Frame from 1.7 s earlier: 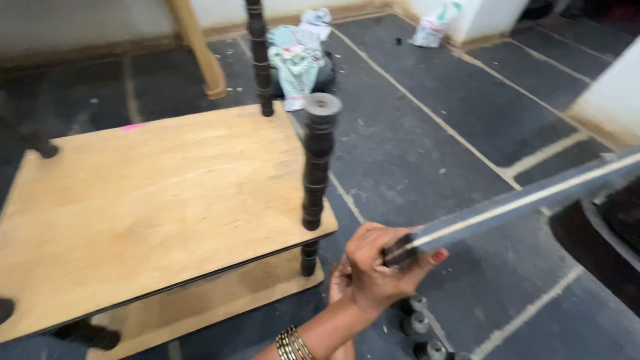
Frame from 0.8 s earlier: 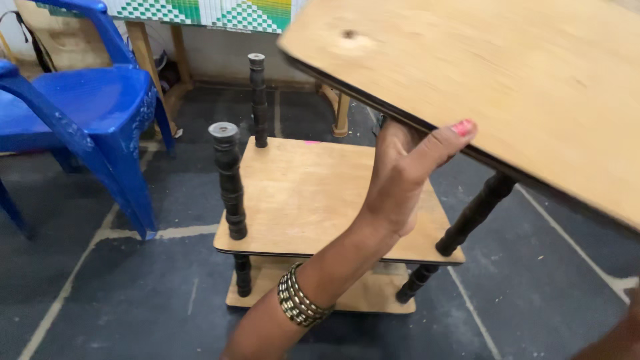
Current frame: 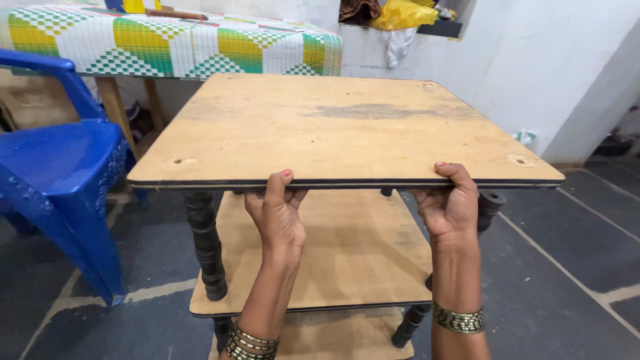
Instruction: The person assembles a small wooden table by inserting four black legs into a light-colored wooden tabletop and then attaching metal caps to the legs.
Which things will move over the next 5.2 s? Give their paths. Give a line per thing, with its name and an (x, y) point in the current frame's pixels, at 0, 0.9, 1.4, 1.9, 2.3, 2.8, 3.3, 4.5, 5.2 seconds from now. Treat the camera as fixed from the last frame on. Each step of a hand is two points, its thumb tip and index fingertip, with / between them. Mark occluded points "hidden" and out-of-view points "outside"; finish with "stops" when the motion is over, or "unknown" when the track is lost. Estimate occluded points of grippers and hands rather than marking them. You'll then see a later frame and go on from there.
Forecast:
light wooden tabletop board: (338, 122) (338, 142) (324, 144) (312, 143) (321, 147) (322, 147) (320, 147) (342, 187) (342, 187)
left hand: (285, 171)/(274, 164) (294, 182)/(280, 179) (297, 191)/(289, 185) (356, 222)/(350, 218) (354, 211)/(345, 194) (343, 204)/(347, 197) (341, 209)/(344, 195) outside/(483, 359) outside
right hand: (443, 165)/(439, 159) (427, 176)/(417, 163) (433, 184)/(420, 169) (439, 176)/(425, 170) (433, 185)/(427, 182) (436, 189)/(433, 188) (438, 188)/(434, 187) outside outside

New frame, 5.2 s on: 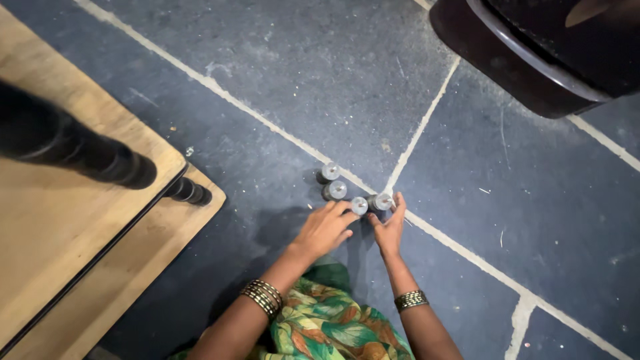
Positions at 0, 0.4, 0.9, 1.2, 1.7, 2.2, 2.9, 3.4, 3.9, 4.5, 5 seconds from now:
short dark leg cap with bolt: (379, 203) (383, 198) (436, 160) (361, 116) hidden hidden hidden hidden hidden hidden hidden
left hand: (350, 233)/(357, 216) (365, 228)/(372, 209) (215, 216)/(203, 200) unknown
right hand: (369, 214)/(399, 192) (371, 210)/(391, 189) (424, 149)/(453, 137) (371, 130)/(404, 54) unknown

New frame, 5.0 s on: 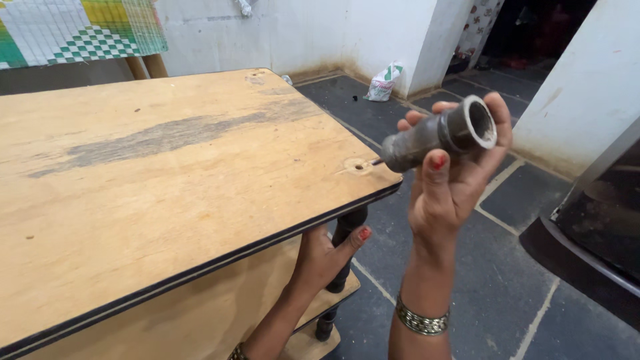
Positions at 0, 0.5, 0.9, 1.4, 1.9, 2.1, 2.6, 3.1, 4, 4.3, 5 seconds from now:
light wooden tabletop board: (145, 168) (158, 162) (218, 172) (222, 186) (221, 187) (225, 188) (245, 188) (242, 189) (237, 182) (222, 182) (155, 188)
short dark leg cap with bolt: (438, 137) (394, 119) (381, 137) (386, 150) (369, 154) (369, 156) hidden hidden (386, 159) (375, 155) (376, 148)
left hand: (366, 233)/(350, 203) (318, 217)/(310, 208) (341, 232)/(334, 214) (328, 247)/(317, 227) (322, 242)/(296, 221) (322, 238)/(311, 219) (333, 246)/(332, 225) (333, 252)/(326, 225) (322, 245)/(317, 223) (328, 240)/(319, 219) (338, 243)/(330, 227)
right hand: (437, 159)/(484, 108) (381, 136)/(430, 80) (394, 132)/(424, 106) (422, 136)/(419, 149) (419, 138)/(416, 147) (423, 141)/(421, 148) (442, 155)/(439, 160) (438, 151)/(437, 152) (442, 142)/(441, 136) (417, 141)/(414, 133) (374, 146)/(396, 116)

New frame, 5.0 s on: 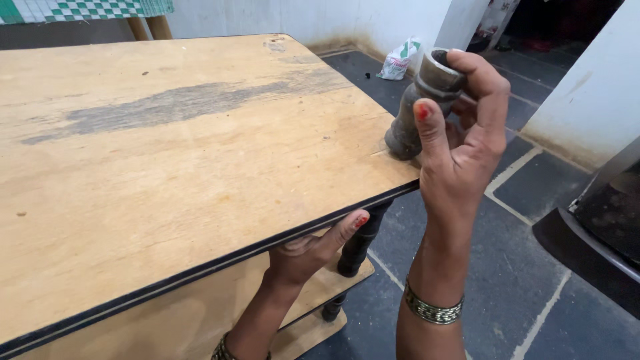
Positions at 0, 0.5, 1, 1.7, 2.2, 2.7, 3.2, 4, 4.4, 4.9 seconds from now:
light wooden tabletop board: (150, 140) (156, 137) (143, 139) (156, 137) (158, 140) (131, 133) (145, 142) stops
short dark leg cap with bolt: (422, 105) (431, 103) (419, 96) (412, 100) (421, 94) (396, 100) (401, 112) (403, 115) (413, 117) (413, 111)
left hand: (362, 220)/(354, 201) (358, 218)/(351, 202) (315, 232)/(347, 186) (316, 230)/(355, 187) (321, 224)/(359, 187) (342, 212)/(351, 187) (395, 220)/(388, 200) (398, 215)/(390, 207) (398, 217)/(388, 226) (397, 215)/(394, 209)
right hand: (422, 100)/(450, 65) (419, 102)/(475, 48) (427, 102)/(459, 37) (416, 105)/(450, 45) (419, 96)/(473, 28) (406, 88)/(398, 36) (408, 115)/(387, 62) (374, 100)/(386, 54) (383, 64)/(425, 67) (427, 96)/(412, 45)

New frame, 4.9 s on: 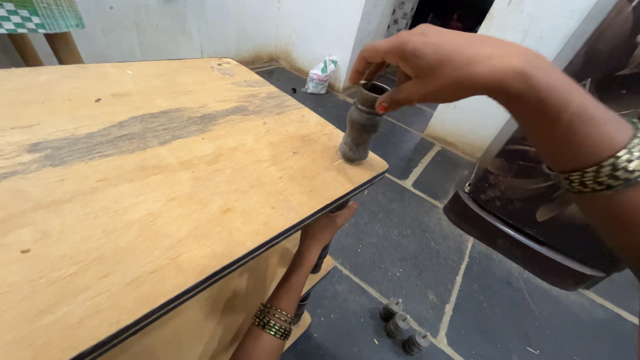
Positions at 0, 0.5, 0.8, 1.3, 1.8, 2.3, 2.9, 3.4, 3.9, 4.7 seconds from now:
light wooden tabletop board: (120, 165) (123, 168) (120, 170) (115, 169) (114, 166) (111, 166) (103, 169) (114, 156) (110, 176) (114, 174)
short dark leg cap with bolt: (363, 122) (361, 126) (364, 125) (364, 127) (365, 126) (359, 122) (349, 116) (354, 119) (351, 126) (341, 123)
left hand: (354, 206)/(350, 202) (352, 205)/(344, 212) (354, 206)/(346, 206) (354, 204)/(347, 197) (357, 201)/(346, 194) (350, 203)/(334, 195) (353, 236)/(344, 237) (320, 242)/(313, 249) (272, 218)/(275, 208) (280, 210)/(277, 205)
right hand: (373, 112)/(356, 76) (359, 118)/(367, 91) (355, 110)/(334, 63) (349, 93)/(394, 101) (354, 107)/(362, 91) (371, 111)/(347, 76) (369, 78)/(345, 70) (361, 94)/(364, 72) (353, 119)/(362, 90) (326, 105)/(355, 77)

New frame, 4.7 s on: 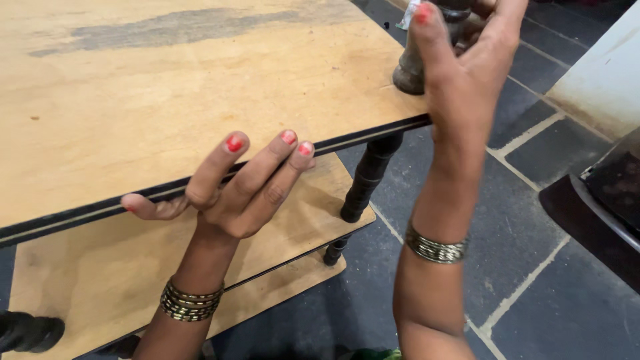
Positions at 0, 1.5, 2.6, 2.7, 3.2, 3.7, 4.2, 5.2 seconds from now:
light wooden tabletop board: (135, 65) (143, 48) (137, 57) (138, 55) (141, 53) (144, 63) (140, 54) (148, 55)
short dark leg cap with bolt: (422, 42) (436, 36) (418, 47) (419, 47) (425, 44) (431, 69) (435, 56) (430, 61)
left hand: (309, 150)/(306, 143) (292, 159)/(306, 151) (283, 160)/(294, 152) (281, 161)/(293, 151) (290, 162)/(297, 155) (290, 200)/(295, 165) (290, 175)/(299, 163) (295, 186)/(291, 158)
right hand: (404, 5)/outside outside (420, 19)/outside (405, 3)/outside (419, 17)/outside outside/(471, 29) (426, 7)/outside (442, 16)/(437, 3)

